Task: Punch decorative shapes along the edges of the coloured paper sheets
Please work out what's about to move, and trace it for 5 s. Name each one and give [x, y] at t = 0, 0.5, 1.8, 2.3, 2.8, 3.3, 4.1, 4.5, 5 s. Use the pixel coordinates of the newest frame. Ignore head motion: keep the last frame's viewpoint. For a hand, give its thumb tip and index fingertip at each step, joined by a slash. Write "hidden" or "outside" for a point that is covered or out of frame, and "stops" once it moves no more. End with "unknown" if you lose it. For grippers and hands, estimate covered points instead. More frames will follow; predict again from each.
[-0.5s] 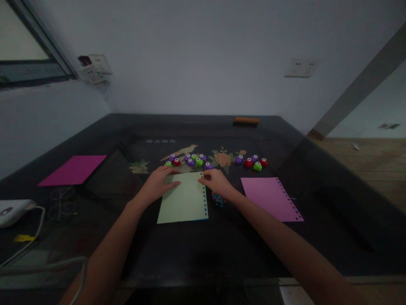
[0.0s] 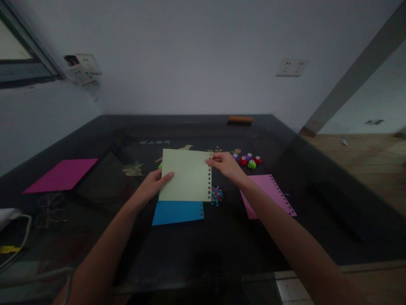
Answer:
pale green paper sheet: [186, 175] [188, 166] [216, 165] [240, 158] [238, 158] [234, 160] [238, 155] [233, 158] [231, 156]
purple craft punch: [186, 163] [186, 163] [186, 163] [186, 163] [185, 162] [185, 162] [219, 191] stops
left hand: [174, 173]/[175, 175] [178, 176]/[176, 187] [186, 179]/[191, 188] [180, 171]/[182, 169] [192, 163]/[186, 159] [189, 165]/[185, 159] [224, 195]/[222, 185] [220, 189]/[217, 184] [223, 194]/[219, 188]
right hand: [205, 161]/[210, 166] [207, 163]/[208, 164] [225, 173]/[225, 172] [245, 170]/[244, 170] [245, 169]/[241, 164] [242, 172]/[239, 166] [239, 170]/[239, 172] [233, 177]/[232, 177] [231, 177]/[232, 181]

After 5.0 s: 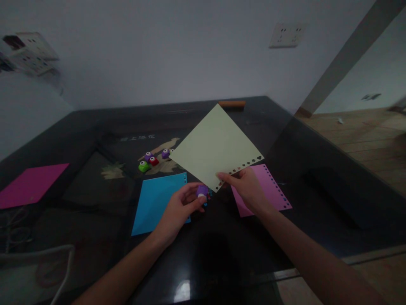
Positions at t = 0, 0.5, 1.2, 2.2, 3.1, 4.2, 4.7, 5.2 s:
pale green paper sheet: [217, 149] [215, 150] [209, 153] [204, 155] stops
left hand: [207, 195]/[205, 187] [208, 198]/[206, 188] [209, 199]/[205, 195] [209, 198]/[207, 199] [211, 199]/[207, 199] [210, 198]/[209, 192] stops
right hand: [217, 174]/[219, 178] [216, 176]/[217, 178] [212, 180]/[214, 182] [209, 183]/[211, 185] stops

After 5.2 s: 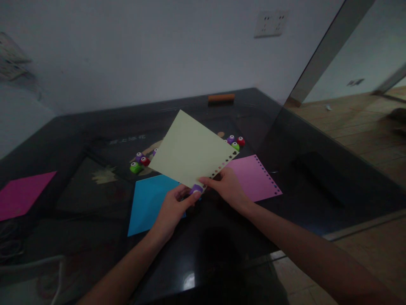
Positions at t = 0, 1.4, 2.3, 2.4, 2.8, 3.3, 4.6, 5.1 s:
pale green paper sheet: [192, 151] [192, 150] [186, 150] [187, 150] [188, 151] [186, 150] [197, 145] [207, 138]
left hand: [201, 191]/[202, 185] [201, 192]/[199, 191] [198, 192]/[198, 189] [198, 193]/[199, 189] [198, 193]/[197, 189] [198, 191]/[198, 190] [204, 197]/[200, 183] [194, 198]/[200, 179]
right hand: [199, 179]/[200, 178] [199, 180]/[199, 178] [190, 194]/[189, 184] [188, 199]/[189, 188] [188, 196]/[188, 188] [188, 197]/[189, 187] [204, 172]/[203, 167] [209, 165]/[209, 163]

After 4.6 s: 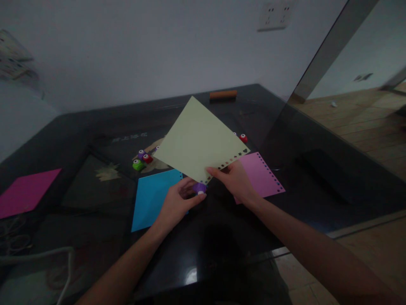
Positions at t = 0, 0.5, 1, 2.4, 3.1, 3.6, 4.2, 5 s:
pale green paper sheet: [199, 141] [209, 135] [209, 135] [255, 123] [289, 117] [290, 117] [289, 116] [248, 155]
purple craft punch: [200, 189] [196, 190] [194, 188] [193, 185] [215, 168] [226, 149] [240, 144] hidden
left hand: [206, 194]/[203, 180] [196, 195]/[202, 176] [192, 193]/[201, 178] [199, 185]/[199, 176] [217, 174]/[221, 162] [226, 152]/[230, 147] [240, 149]/[244, 143] [226, 162]/[222, 165]
right hand: [206, 169]/[205, 164] [211, 161]/[211, 160] [212, 161]/[212, 162] [260, 143]/[257, 143] [291, 136]/[285, 137] [294, 135]/[285, 136] [294, 134]/[284, 136] [265, 162]/[258, 160]

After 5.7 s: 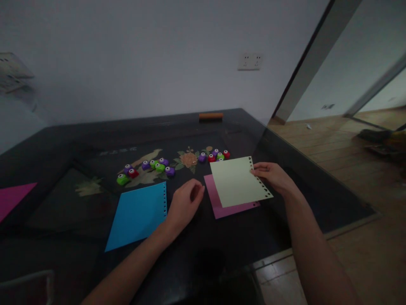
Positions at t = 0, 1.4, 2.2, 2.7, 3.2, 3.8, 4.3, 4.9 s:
pale green paper sheet: [238, 181] [231, 190] stops
left hand: [202, 189]/[202, 193] [212, 207]/[217, 197] stops
right hand: [249, 172]/[250, 170] [241, 178]/[243, 176] [245, 173]/[245, 169] stops

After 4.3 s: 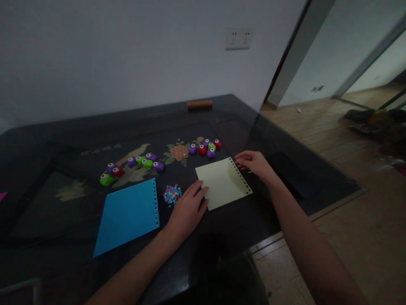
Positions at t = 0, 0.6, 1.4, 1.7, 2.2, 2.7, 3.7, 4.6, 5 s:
bright blue paper sheet: [129, 214] [129, 214] [129, 214] [129, 214] [129, 214] [129, 214] [127, 213] [116, 205] [136, 195]
left hand: [205, 200]/[209, 189] [205, 200]/[209, 188] [119, 189]/[127, 181] [118, 198]/[124, 187] [130, 208]/[128, 186] [130, 209]/[129, 187] [111, 193]/[114, 190] [105, 208]/[113, 208] [122, 200]/[129, 203]
right hand: [237, 162]/[235, 159] [237, 161]/[236, 159] [224, 156]/[223, 153] [166, 179]/[162, 177] [145, 200]/[145, 180] [146, 199]/[144, 180] [146, 198]/[145, 180] [144, 183]/[147, 166] [165, 183]/[168, 188]

